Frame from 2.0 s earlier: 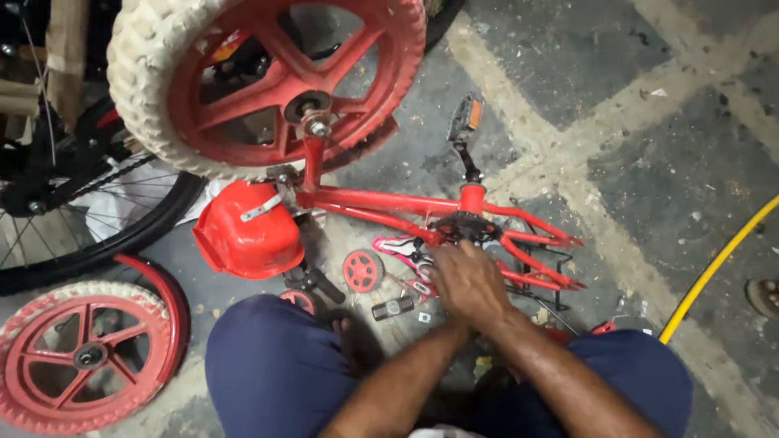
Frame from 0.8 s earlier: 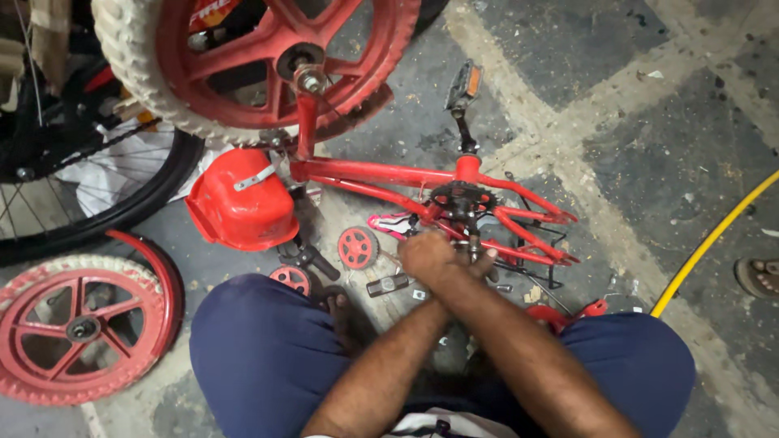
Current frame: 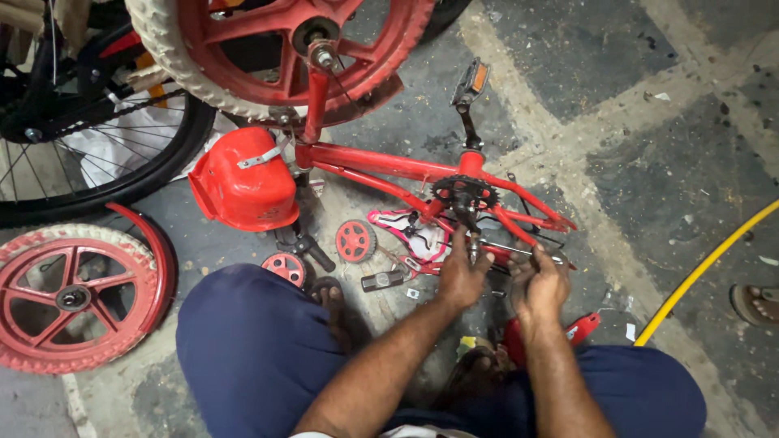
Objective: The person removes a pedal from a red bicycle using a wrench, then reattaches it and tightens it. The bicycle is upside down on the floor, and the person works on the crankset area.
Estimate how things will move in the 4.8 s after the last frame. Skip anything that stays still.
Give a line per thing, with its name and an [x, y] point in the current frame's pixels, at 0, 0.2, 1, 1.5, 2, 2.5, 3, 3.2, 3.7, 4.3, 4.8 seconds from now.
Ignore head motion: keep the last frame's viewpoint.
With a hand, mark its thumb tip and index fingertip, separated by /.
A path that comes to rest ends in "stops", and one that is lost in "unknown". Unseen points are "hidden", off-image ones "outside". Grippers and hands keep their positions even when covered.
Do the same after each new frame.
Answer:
silver open-ended wrench: [517, 251] [513, 248] [449, 251] [464, 245] [479, 239] [469, 235] [477, 244] [479, 248] [488, 256] [471, 297] hidden
metal pedal spindle: [472, 249] [467, 250] [470, 257] [460, 223] [448, 186] [454, 177] [466, 180] [468, 179] hidden hidden [485, 170]
left hand: [492, 253]/[462, 219] [487, 254]/[461, 219] [495, 251]/[479, 242] [439, 288]/[430, 272] [414, 244]/[406, 246] [463, 191]/[461, 150] [473, 161]/[469, 170] [483, 184]/[477, 182] [453, 119]/[460, 140] [472, 137]/[471, 123] [484, 187]/[489, 167]
right hand: [537, 244]/[543, 240] [522, 239]/[524, 234] [401, 251]/[403, 243] [487, 261]/[496, 253] [453, 226]/[472, 194] [441, 224]/[461, 191] [449, 241]/[466, 204] [453, 242]/[472, 207] [465, 247]/[484, 212] [448, 295]/[458, 264] [406, 322]/[396, 296]

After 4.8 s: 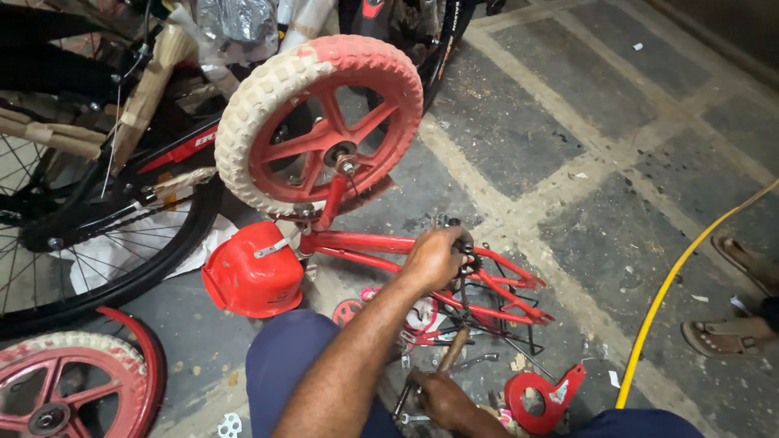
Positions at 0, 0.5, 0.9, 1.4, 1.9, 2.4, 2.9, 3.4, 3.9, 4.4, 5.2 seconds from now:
red children's bicycle: [380, 243] [374, 250] [371, 260] [361, 257] [353, 239] stops
metal pedal spindle: [464, 246] [459, 257] [454, 267] [446, 267] [389, 300] [254, 416] outside outside outside hidden hidden
left hand: [465, 260]/[466, 244] [467, 264]/[462, 249] [452, 283]/[463, 249] [441, 282]/[448, 253] [410, 314]/[402, 271] outside/[94, 437] outside [258, 432]/[246, 430] outside outside outside
right hand: [412, 398]/[399, 372] [410, 372]/[404, 365] [420, 388]/[425, 382] [440, 370]/[449, 360] [415, 409]/[411, 392] [428, 437]/[417, 420] [426, 437]/[431, 433] outside/[432, 429] outside/[440, 435] [466, 428]/[457, 407] [501, 426]/[492, 398]

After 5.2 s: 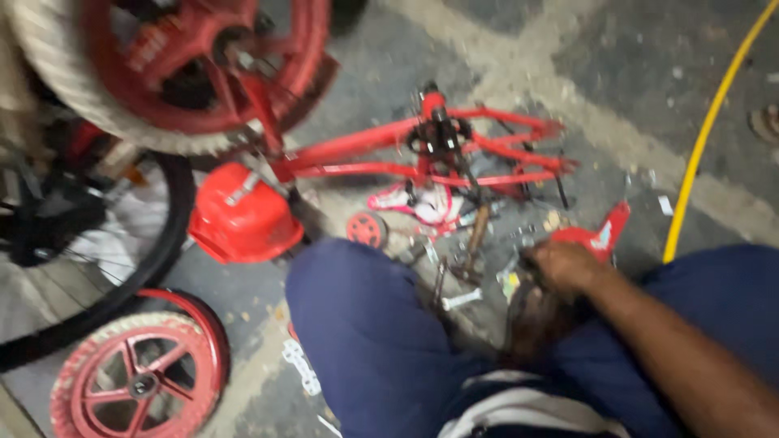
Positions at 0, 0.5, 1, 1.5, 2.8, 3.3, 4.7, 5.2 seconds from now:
red children's bicycle: [359, 144] [359, 144] [359, 144] [331, 172] [330, 164] [335, 159] [356, 141] [356, 141]
black plastic pedal: hidden hidden [420, 184] [433, 163] [422, 165] [415, 168] [425, 176] [428, 171]
left hand: [319, 389]/[317, 379] [177, 329]/[159, 317] [409, 192]/[404, 194] [430, 138]/[415, 100] [422, 140]/[419, 118] [421, 139]/[410, 119] [427, 151]/[416, 124] [435, 148]/[425, 121]
right hand: [535, 281]/[522, 259] [448, 283]/[433, 255] [432, 192]/[415, 181] [441, 164]/[422, 158] [410, 186]/[401, 187] [421, 200]/[425, 151] [481, 249]/[479, 236] [458, 307]/[460, 308]

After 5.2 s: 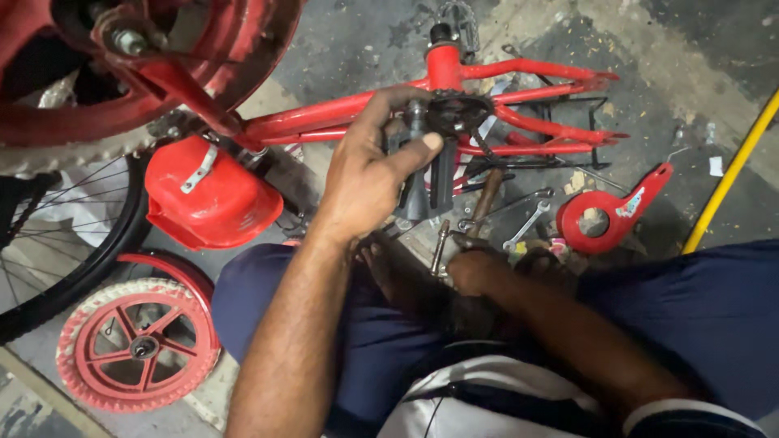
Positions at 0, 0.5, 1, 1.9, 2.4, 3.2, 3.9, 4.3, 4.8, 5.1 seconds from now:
silver open-ended wrench: [527, 225] [527, 225] [523, 227] [515, 147] [436, 96] hidden hidden [409, 112] [446, 122] [464, 127]
black plastic pedal: [426, 174] [432, 176] [427, 176] [441, 151] [444, 149] [424, 156] [435, 158] [438, 155] [424, 159] [428, 158]
left hand: [437, 144]/[425, 98] [442, 145]/[432, 95] [437, 143]/[429, 100] [446, 121]/[429, 76] [452, 116]/[432, 72] [426, 126]/[412, 93] [419, 121]/[415, 76] [435, 122]/[414, 84] [425, 125]/[407, 95] [429, 126]/[413, 92]
right hand: [456, 277]/[458, 275] [456, 236]/[466, 224] [516, 215]/[520, 212] [542, 162]/[527, 144] [495, 104]/[481, 86] [441, 159]/[436, 145] [423, 125]/[434, 107] [484, 116]/[447, 84] [411, 165]/[412, 131] [495, 127]/[493, 104]

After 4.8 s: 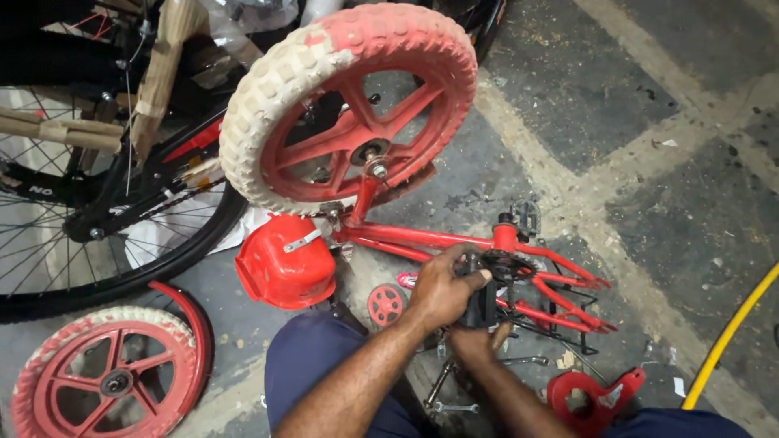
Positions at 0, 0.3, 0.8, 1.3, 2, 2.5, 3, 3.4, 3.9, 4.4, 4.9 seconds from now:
silver open-ended wrench: [517, 280] [523, 287] [509, 273] [494, 258] [507, 266] [516, 271] [497, 267] [511, 269] [527, 272] [515, 273] [502, 273]
right hand: [448, 302]/[455, 276] [533, 296]/[535, 280] [505, 275]/[506, 265] [514, 284]/[507, 271] [426, 289]/[441, 263] [538, 288]/[533, 267] [519, 284]/[513, 265] [434, 296]/[446, 270] [543, 291]/[543, 271] [497, 278]/[510, 277] [514, 284]/[517, 274]

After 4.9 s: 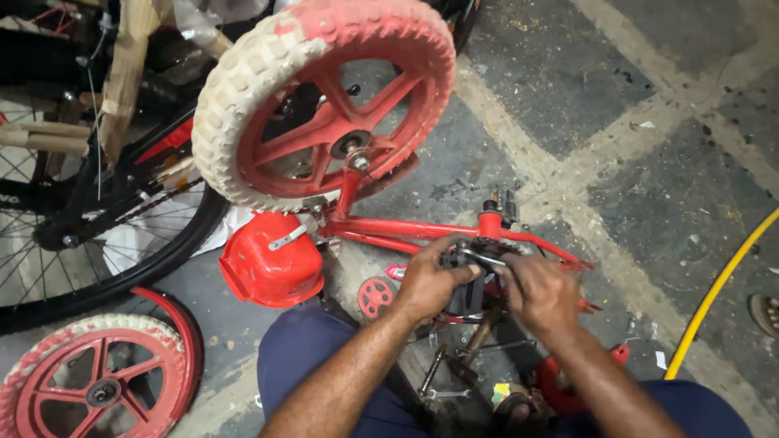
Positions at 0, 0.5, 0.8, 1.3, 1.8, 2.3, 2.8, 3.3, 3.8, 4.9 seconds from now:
silver open-ended wrench: [489, 259] [471, 266] [464, 266] [485, 278] [508, 290] [495, 280] [482, 269] [468, 258] [450, 257] [454, 255]
black plastic pedal: [465, 291] [457, 288] [448, 292] stops
left hand: [476, 272]/[466, 240] [467, 270]/[458, 239] [459, 273]/[449, 242] [449, 272]/[440, 246] [454, 274]/[443, 246] stops
right hand: [502, 269]/[504, 259] [477, 273]/[477, 269] [473, 276]/[477, 269] [403, 279]/[407, 254] [519, 299]/[518, 282] [475, 266]/[475, 259] [428, 300]/[433, 285] [499, 271]/[488, 257] [471, 268]/[469, 262] [489, 261]/[487, 257]

